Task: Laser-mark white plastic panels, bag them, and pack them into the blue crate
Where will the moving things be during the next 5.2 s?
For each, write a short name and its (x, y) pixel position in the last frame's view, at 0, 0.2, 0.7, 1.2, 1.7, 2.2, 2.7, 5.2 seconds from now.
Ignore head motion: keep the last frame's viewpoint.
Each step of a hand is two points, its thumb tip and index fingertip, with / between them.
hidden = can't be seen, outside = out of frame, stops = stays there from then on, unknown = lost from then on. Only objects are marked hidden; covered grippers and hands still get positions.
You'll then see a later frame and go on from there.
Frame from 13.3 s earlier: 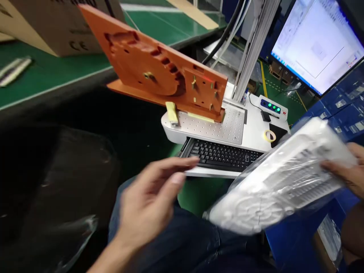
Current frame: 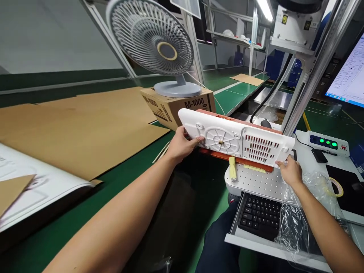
clear plastic bag: (310, 216) (310, 216) (310, 216) (310, 216) outside outside outside (283, 272)
left hand: (204, 137)/(193, 128) (206, 137)/(194, 128) (205, 135)/(191, 124) (210, 163)/(204, 158) (270, 256)/(273, 254) (306, 259)/(309, 256) (331, 262)/(320, 238) outside
right hand: (279, 161)/(282, 158) (277, 162)/(283, 157) (280, 158)/(284, 154) (304, 173)/(308, 163) outside outside outside outside

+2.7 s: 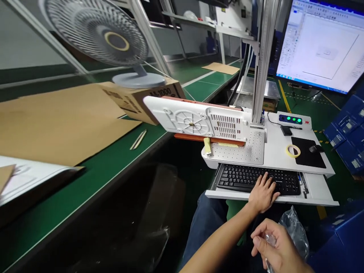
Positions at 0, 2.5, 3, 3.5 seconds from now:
clear plastic bag: (289, 239) (256, 216) (254, 222) (263, 222)
left hand: (279, 194)/(275, 184) (257, 241)/(257, 214) unknown
right hand: (254, 237)/(252, 240) (255, 223)/(260, 202) (248, 225)/(253, 209) (246, 230)/(252, 214)

